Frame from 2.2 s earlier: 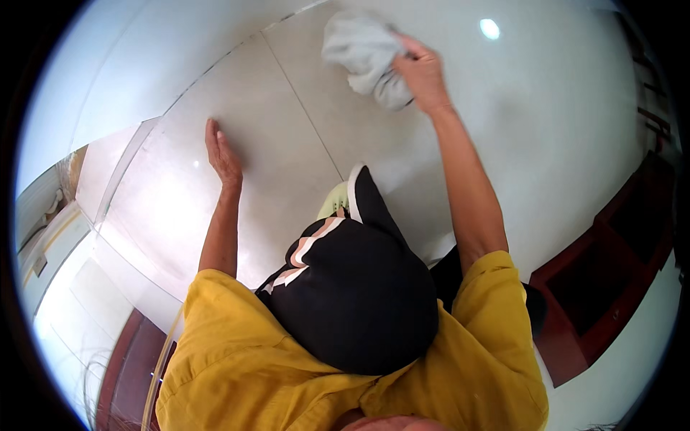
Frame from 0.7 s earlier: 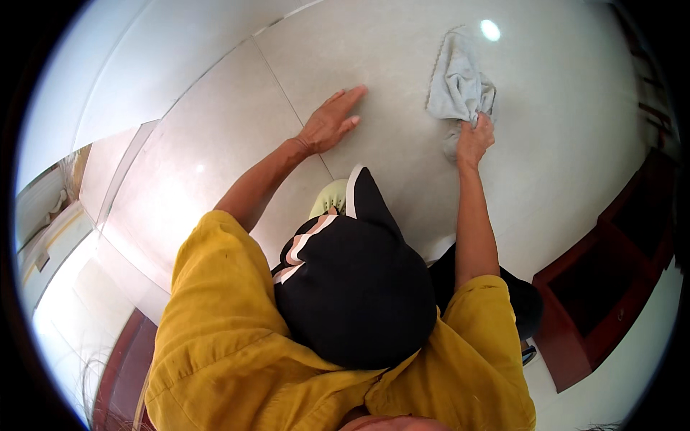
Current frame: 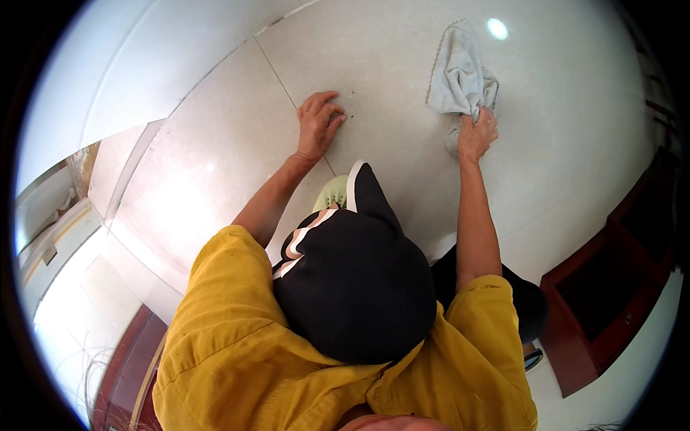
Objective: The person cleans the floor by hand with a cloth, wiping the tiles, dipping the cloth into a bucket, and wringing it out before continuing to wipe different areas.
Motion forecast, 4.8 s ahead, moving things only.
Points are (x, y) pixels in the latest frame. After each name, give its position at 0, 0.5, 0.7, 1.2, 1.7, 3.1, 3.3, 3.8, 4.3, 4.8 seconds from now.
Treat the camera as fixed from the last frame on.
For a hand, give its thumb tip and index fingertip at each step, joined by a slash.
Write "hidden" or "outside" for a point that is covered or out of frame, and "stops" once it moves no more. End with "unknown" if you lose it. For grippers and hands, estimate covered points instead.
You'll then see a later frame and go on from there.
left hand: (341, 118)/(339, 111) (309, 105)/(307, 99) (292, 108)/(290, 104) (294, 108)/(293, 107) (294, 114)/(294, 111) (295, 115)/(295, 112) (295, 113)/(295, 110) (356, 82)/(356, 79) (440, 129)/(443, 133) (499, 214)/(492, 227)
right hand: (465, 115)/(477, 107) (430, 110)/(449, 79) (356, 136)/(350, 96) (355, 97)/(353, 92) (369, 86)/(370, 76) (354, 96)/(353, 87) (356, 92)/(355, 91) (408, 97)/(405, 98) (452, 137)/(451, 133) (516, 251)/(516, 247)

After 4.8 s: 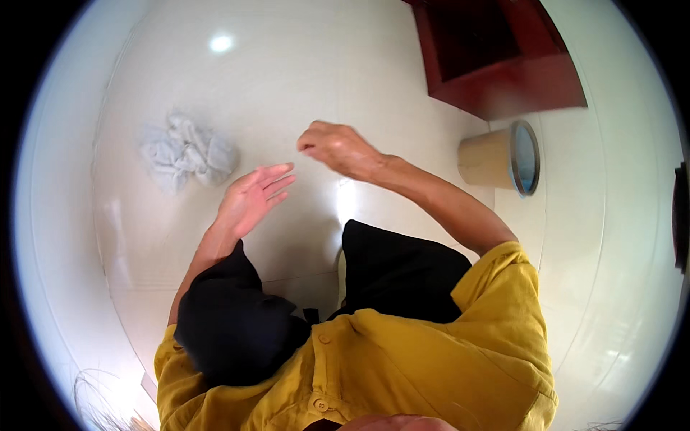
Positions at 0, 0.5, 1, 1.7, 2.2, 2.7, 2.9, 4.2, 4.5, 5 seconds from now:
light gray cleaning cloth: (187, 151) (181, 153) (232, 175) (143, 247) (185, 215) (175, 338) (143, 289) (181, 195) (166, 171) (160, 278)
left hand: (256, 163)/(283, 166) (188, 142)/(166, 132) (274, 208)/(262, 182) (150, 240)/(131, 241) (188, 237)/(183, 225) (175, 333)/(173, 342) (142, 286)/(136, 295) (209, 210)/(199, 186) (174, 163)/(158, 149) (163, 286)/(154, 282)
right hand: (310, 147)/(305, 146) (533, 134)/(532, 128) (339, 132)/(328, 125) (278, 167)/(270, 161) (275, 165)/(266, 158) (286, 171)/(277, 164) (279, 171)/(271, 165) (298, 170)/(291, 163) (307, 157)/(300, 150) (310, 166)/(302, 161)

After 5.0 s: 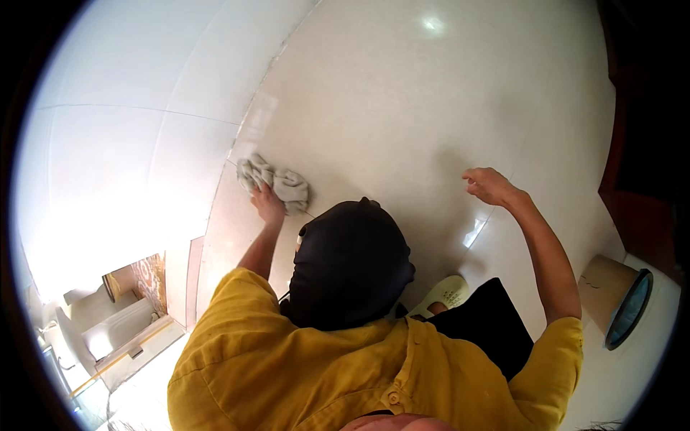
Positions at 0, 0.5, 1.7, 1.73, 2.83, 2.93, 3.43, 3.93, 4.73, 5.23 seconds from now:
light gray cleaning cloth: (275, 182) (375, 129) (614, 174) (626, 184) (654, 318) (656, 326) (627, 342) (539, 238) (419, 147) (541, 246)
left hand: (273, 190)/(267, 182) (353, 116)/(386, 113) (626, 155)/(629, 167) (637, 161)/(638, 172) unknown
right hand: (470, 188)/(466, 179) (446, 156)/(441, 153) (616, 252)/(628, 239) (623, 258)/(639, 248) unknown

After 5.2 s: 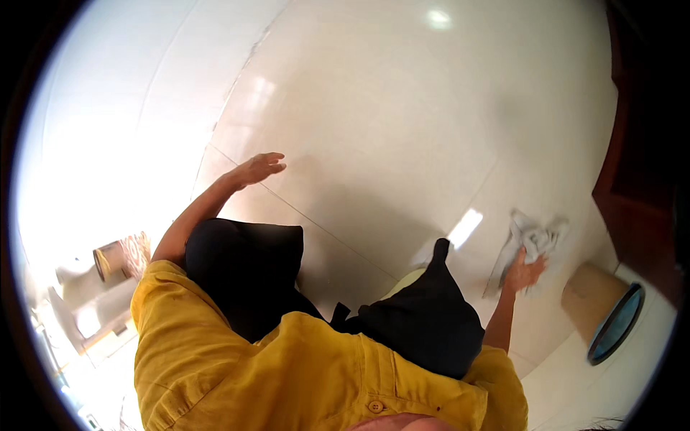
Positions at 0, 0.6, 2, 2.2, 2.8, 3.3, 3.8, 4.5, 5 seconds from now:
light gray cleaning cloth: (528, 246) (430, 83) (223, 263) (241, 321) (204, 260) (224, 189) (231, 303) (254, 140) (223, 298)
left hand: (282, 165)/(279, 157) (308, 201)/(280, 168) (213, 275)/(217, 261) (233, 328)/(238, 323) (207, 255)/(206, 271) (236, 185)/(225, 188) (235, 299)/(234, 307) (274, 147)/(261, 140) (231, 300)/(226, 312)
right hand: (520, 244)/(542, 249) (426, 88)/(454, 76) (299, 141)/(307, 121) (337, 134)/(349, 112) (337, 133)/(345, 112) (340, 130)/(349, 110) (340, 134)/(348, 113) (340, 134)/(350, 112) (341, 132)/(353, 110)

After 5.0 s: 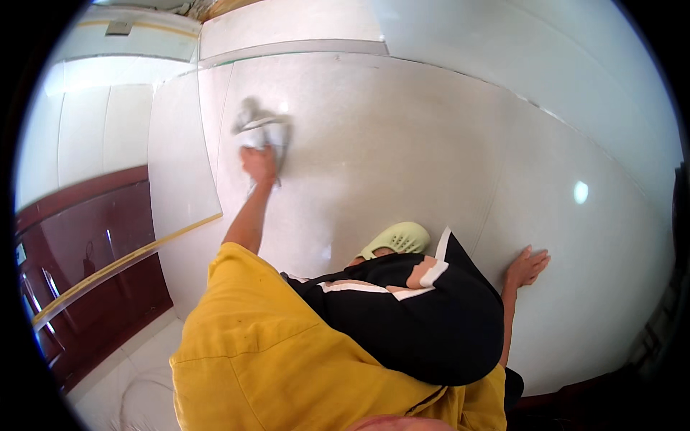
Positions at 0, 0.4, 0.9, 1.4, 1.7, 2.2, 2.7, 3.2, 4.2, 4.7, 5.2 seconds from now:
light gray cleaning cloth: (262, 131) (228, 115) (396, 88) (504, 164) (407, 102) (482, 164) (534, 148) (491, 167) (474, 250) (544, 234) (517, 319)
left hand: (269, 145)/(246, 145) (244, 105)/(234, 109) (425, 102)/(401, 91) (502, 152)/(506, 155) (389, 100)/(401, 100) (471, 197)/(474, 170) (544, 116)/(547, 124) (483, 147)/(494, 148) (484, 168)/(484, 135) (486, 173)/(483, 134) (487, 176)/(491, 141)
right hand: (529, 246)/(546, 250) (535, 249)/(549, 256) (535, 241)/(549, 252) (538, 233)/(544, 234) (530, 227)/(542, 224) (529, 251)/(543, 251) (528, 248)/(544, 248) (547, 230)/(561, 221) (473, 260)/(466, 237) (550, 239)/(564, 220) (521, 325)/(527, 338)

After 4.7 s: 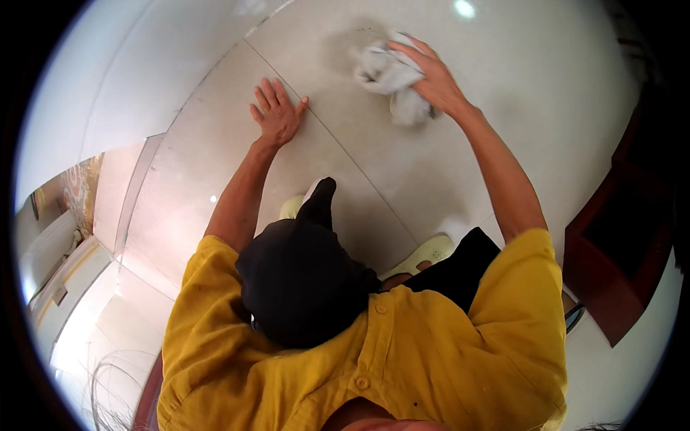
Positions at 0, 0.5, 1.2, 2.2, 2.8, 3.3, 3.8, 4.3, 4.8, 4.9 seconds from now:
light gray cleaning cloth: (395, 78) (497, 156) (380, 51) (426, 5) (348, 31) (423, 42) (353, 65) (406, 83) (397, 96) (394, 92)
right hand: (407, 73)/(394, 45) (506, 156)/(525, 161) (399, 42)/(416, 22) outside (357, 27)/(327, 26) (433, 34)/(426, 13) (371, 63)/(370, 39) (424, 79)/(421, 72) (432, 74)/(420, 70) (442, 78)/(431, 72)

